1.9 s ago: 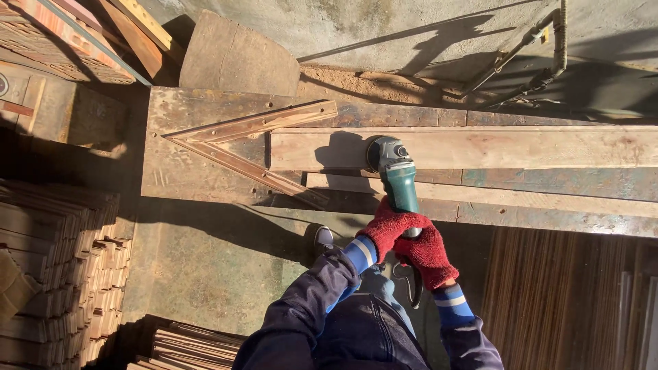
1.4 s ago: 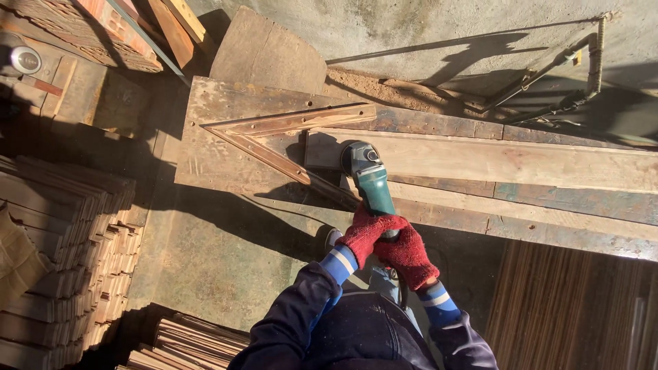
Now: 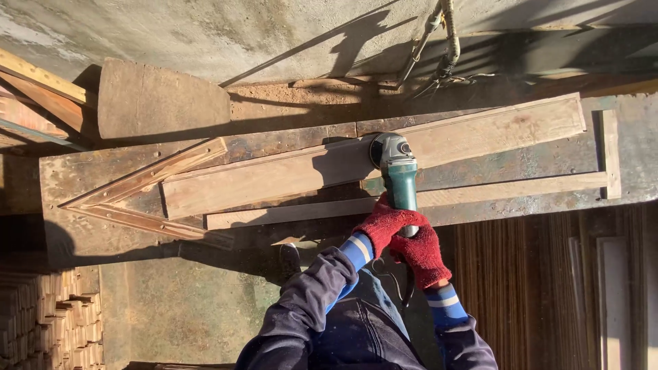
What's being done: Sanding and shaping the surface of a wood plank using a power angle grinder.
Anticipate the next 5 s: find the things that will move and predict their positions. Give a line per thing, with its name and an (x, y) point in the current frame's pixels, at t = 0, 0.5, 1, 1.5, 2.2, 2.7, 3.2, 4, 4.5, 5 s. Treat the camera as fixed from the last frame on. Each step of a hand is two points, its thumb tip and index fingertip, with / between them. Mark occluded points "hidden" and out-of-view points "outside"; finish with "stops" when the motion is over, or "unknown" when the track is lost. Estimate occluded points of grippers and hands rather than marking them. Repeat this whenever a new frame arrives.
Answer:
teal angle grinder: (400, 179) (379, 184) (426, 182) (590, 297) (450, 194) (369, 205) (341, 204) (300, 209) (277, 206) (246, 206)
wide pale wood plank: (375, 157) (375, 157) (375, 157) (365, 158) (375, 173) stops
left hand: (424, 218)/(405, 198) (411, 219)/(390, 202) (393, 262)/(403, 216) (415, 140)/(401, 138) (416, 241)/(420, 231) (371, 258)/(376, 243) (356, 255)/(353, 233) (320, 254)/(319, 234) (300, 251)/(299, 230) (262, 250)/(262, 232)
right hand: (390, 237)/(401, 221) (373, 241)/(389, 219) (392, 253)/(394, 215) (505, 323)/(528, 301) (420, 266)/(430, 238) (367, 267)/(374, 244) (328, 258)/(345, 242) (287, 277)/(307, 250) (273, 268)/(292, 240) (253, 267)/(271, 236)

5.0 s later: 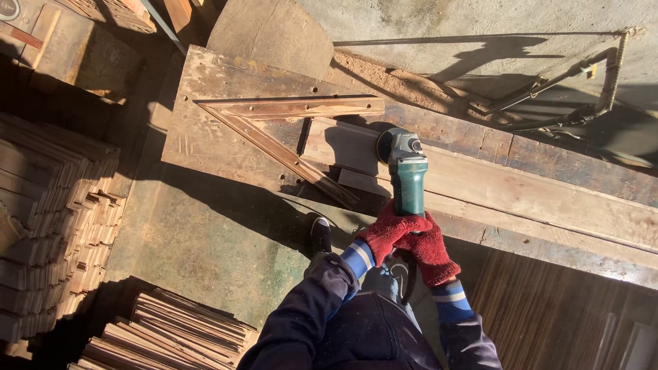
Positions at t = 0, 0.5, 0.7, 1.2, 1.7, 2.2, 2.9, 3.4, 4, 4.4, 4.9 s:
teal angle grinder: (407, 175) (367, 163) (347, 164) (345, 164) (514, 198) (573, 221) (581, 229) outside (636, 273) (588, 232) (537, 227)
wide pale wood plank: (501, 187) (501, 187) (501, 187) (501, 187) (501, 187) (501, 187) (501, 187) (495, 164) (510, 185) (511, 194) (511, 194)
left hand: (431, 225)/(420, 206) (392, 207)/(380, 196) (381, 211)/(364, 198) (384, 213)/(359, 198) (523, 252)/(505, 232) (580, 273)/(563, 252) (599, 286)/(576, 261) (522, 157)/(525, 140) (523, 193)/(526, 167) (600, 278)/(577, 270) (561, 273)/(534, 255)
right hand: (388, 236)/(404, 212) (361, 224)/(377, 201) (344, 226)/(359, 202) (337, 233)/(356, 199) (487, 252)/(499, 235) (541, 263)/(551, 254) (536, 274)/(547, 266) (593, 325)/(604, 313) (583, 311)/(591, 297) (542, 279)/(553, 263) (504, 263)/(511, 264)

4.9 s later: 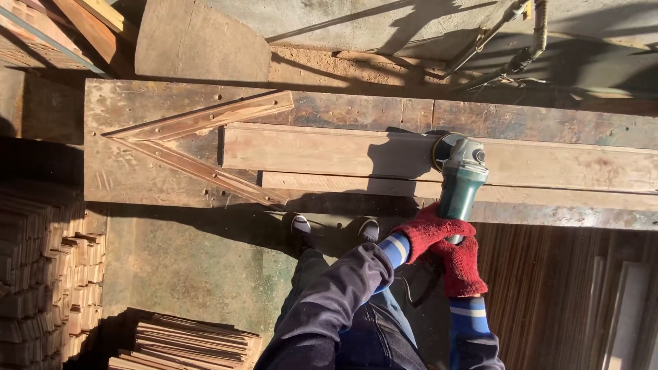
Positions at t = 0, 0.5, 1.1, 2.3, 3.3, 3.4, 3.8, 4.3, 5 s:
teal angle grinder: (461, 185) (432, 178) (369, 169) (258, 155) (387, 166) (406, 167) (480, 180) (470, 181) (338, 163)
left hand: (481, 230)/(464, 214) (453, 221)/(440, 206) (392, 210)/(384, 198) (286, 185)/(286, 181) (411, 202)/(400, 194) (434, 205)/(418, 194) (505, 225)/(487, 208) (497, 230)/(477, 212) (357, 205)/(353, 189)
right hand: (434, 229)/(447, 228) (403, 233)/(418, 224) (348, 236)/(371, 213) (268, 226)/(284, 197) (372, 228)/(391, 209) (390, 229)/(408, 212) (452, 234)/(467, 224) (441, 236)/(455, 228) (321, 226)/(345, 206)

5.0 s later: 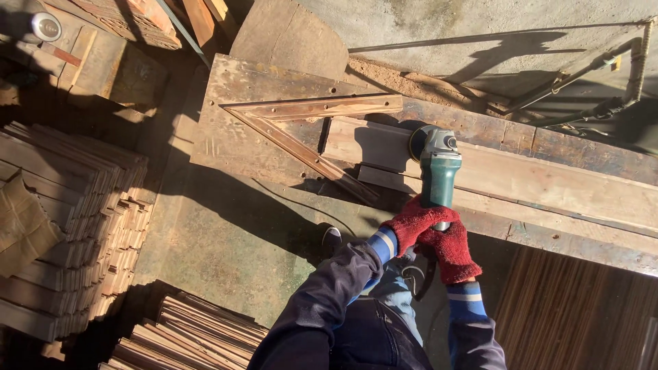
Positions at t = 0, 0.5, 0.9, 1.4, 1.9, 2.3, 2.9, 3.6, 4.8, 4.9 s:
teal angle grinder: (439, 173) (369, 160) (407, 164) (532, 212) (558, 226) (504, 206) (407, 178) (355, 169) (372, 155) (368, 165)
left hand: (459, 215)/(447, 201) (398, 191)/(385, 185) (442, 204)/(421, 193) (551, 253)/(528, 237) (583, 274)/(556, 255) (534, 255)/(509, 236) (433, 215)/(420, 205) (389, 203)/(375, 199) (405, 186)/(390, 180) (400, 195)/(382, 191)
right hand: (410, 229)/(431, 216) (353, 225)/(370, 207) (395, 224)/(412, 211) (503, 258)/(519, 250) (522, 271)/(535, 263) (468, 260)/(485, 249) (393, 241)/(410, 222) (351, 238)/(365, 212) (363, 221)/(379, 203) (364, 228)/(378, 207)

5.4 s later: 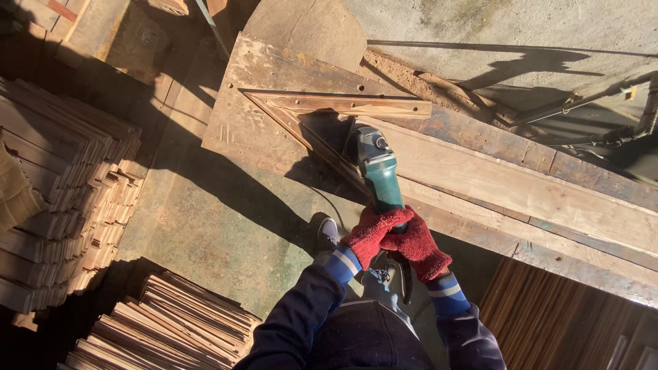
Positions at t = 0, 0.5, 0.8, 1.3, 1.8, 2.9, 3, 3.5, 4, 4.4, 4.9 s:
teal angle grinder: (378, 172) (370, 171) (388, 161) (381, 164) (379, 159) (469, 190) (486, 198) (440, 181) (414, 170) (427, 175) (440, 176)
left hand: (414, 207)/(395, 200) (409, 203)/(392, 198) (418, 199)/(402, 189) (417, 199)/(400, 195) (400, 200)/(389, 191) (487, 236)/(472, 218) (504, 242)/(488, 224) (462, 224)/(446, 209) (445, 212)/(427, 200) (451, 218)/(435, 204) (461, 217)/(446, 205)
right hand: (368, 240)/(385, 217) (366, 244)/(380, 219) (367, 229)/(384, 209) (367, 226)/(386, 210) (361, 224)/(378, 203) (433, 240)/(449, 227) (442, 250)/(460, 237) (409, 241)/(425, 225) (388, 233)/(404, 219) (384, 232)/(400, 216) (411, 234)/(426, 219)

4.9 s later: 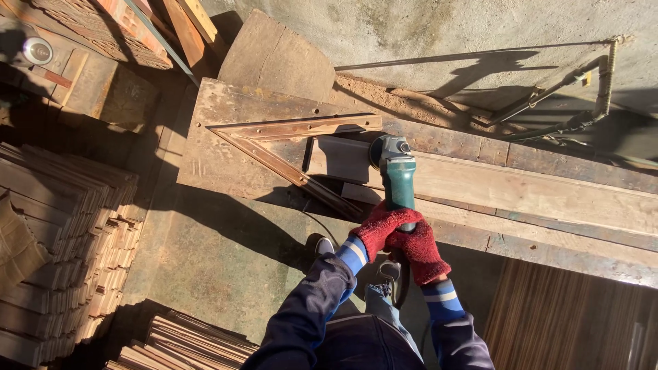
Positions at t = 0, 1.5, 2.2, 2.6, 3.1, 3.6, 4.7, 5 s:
teal angle grinder: (398, 177) (360, 175) (414, 188) (397, 182) (427, 188) (353, 163) (489, 196) (399, 178)
left hand: (419, 213)/(409, 203) (379, 194)/(381, 200) (444, 204)/(430, 201) (427, 197)/(413, 196) (453, 203)/(438, 201) (378, 176)/(367, 175) (521, 219)/(492, 210) (431, 192)/(408, 192)
right hand: (378, 235)/(393, 219) (347, 237)/(366, 218) (390, 249)/(407, 234) (379, 246)/(395, 229) (399, 242)/(418, 230) (336, 228)/(356, 207) (451, 255)/(467, 241) (382, 240)/(397, 221)

